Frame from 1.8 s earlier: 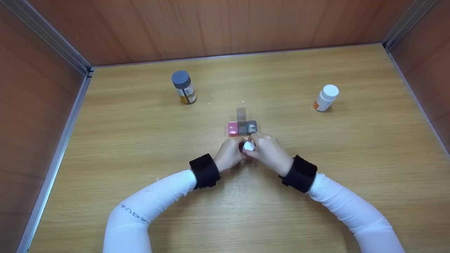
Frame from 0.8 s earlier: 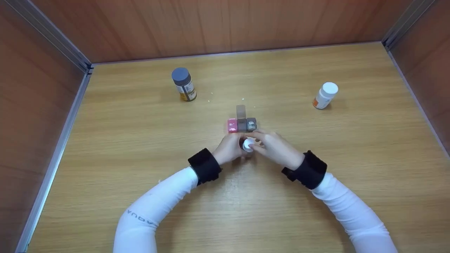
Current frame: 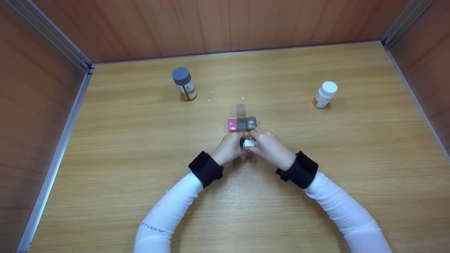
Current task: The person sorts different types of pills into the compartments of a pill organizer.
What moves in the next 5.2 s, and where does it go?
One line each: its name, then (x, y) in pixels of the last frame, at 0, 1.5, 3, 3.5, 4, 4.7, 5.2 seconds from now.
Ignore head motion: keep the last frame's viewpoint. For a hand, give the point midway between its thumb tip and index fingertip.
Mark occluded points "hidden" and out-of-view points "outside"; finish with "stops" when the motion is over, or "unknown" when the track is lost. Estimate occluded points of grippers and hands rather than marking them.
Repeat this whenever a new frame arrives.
small white pill bottle: (248, 148) (248, 150) (248, 149) (248, 150) (250, 149) (250, 149) (252, 131)
small white bottle cap: (249, 143) (249, 145) (250, 145) (250, 146) (271, 122) (284, 124) (286, 123)
left hand: (248, 147) (248, 149) (248, 149) (247, 149) (247, 152) (247, 152) (251, 135)
right hand: (244, 144) (244, 148) (244, 146) (245, 146) (267, 123) (279, 124) (252, 135)

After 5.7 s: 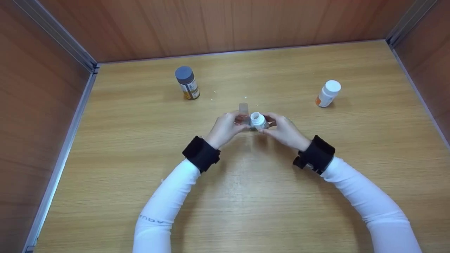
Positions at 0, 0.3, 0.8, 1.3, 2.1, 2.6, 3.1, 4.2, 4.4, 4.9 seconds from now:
small white pill bottle: (258, 121) (256, 117) (253, 118) (251, 118) (250, 118) (255, 118) (253, 139) stops
small white bottle cap: (288, 121) (288, 121) (288, 121) (288, 121) (288, 121) (288, 121) (288, 121) (286, 125) (283, 124) (257, 133)
left hand: (245, 122) (231, 121) (234, 128) (233, 127) (236, 128) (235, 128) (235, 126) (254, 143) stops
right hand: (256, 124) (254, 119) (252, 117) (251, 114) (248, 115) (253, 120) (250, 139) (279, 125) (276, 125) (253, 133)

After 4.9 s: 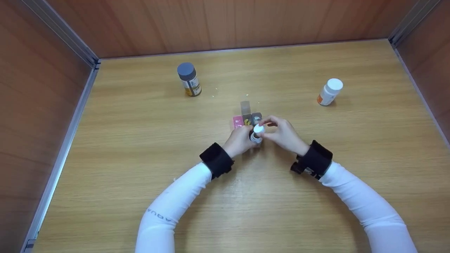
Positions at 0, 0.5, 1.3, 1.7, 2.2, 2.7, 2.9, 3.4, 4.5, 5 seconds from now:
small white pill bottle: (257, 138) (256, 139) (256, 139) (256, 138) (255, 137) (256, 138) (256, 138) (256, 138) (256, 138) (276, 106)
small white bottle cap: (259, 129) (257, 134) (256, 133) (257, 133) (256, 132) (257, 134) (257, 134) (257, 133) (257, 134) (281, 101)
left hand: (255, 139) (255, 138) (256, 138) (255, 138) (255, 138) (258, 136) (257, 137) (256, 139) (255, 138) (245, 132)
right hand: (255, 130) (253, 134) (253, 131) (251, 136) (253, 133) (251, 134) (253, 134) (253, 136) (252, 136) (276, 105)

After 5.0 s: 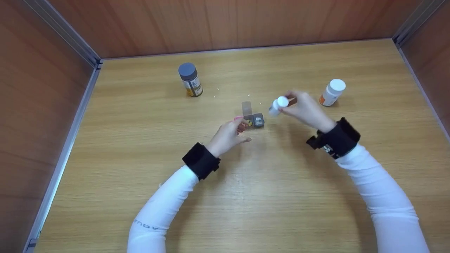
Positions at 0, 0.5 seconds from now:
small white pill bottle: (278, 107) (298, 90)
small white bottle cap: (283, 102) (302, 84)
left hand: (247, 133) (237, 130)
right hand: (277, 106) (298, 86)

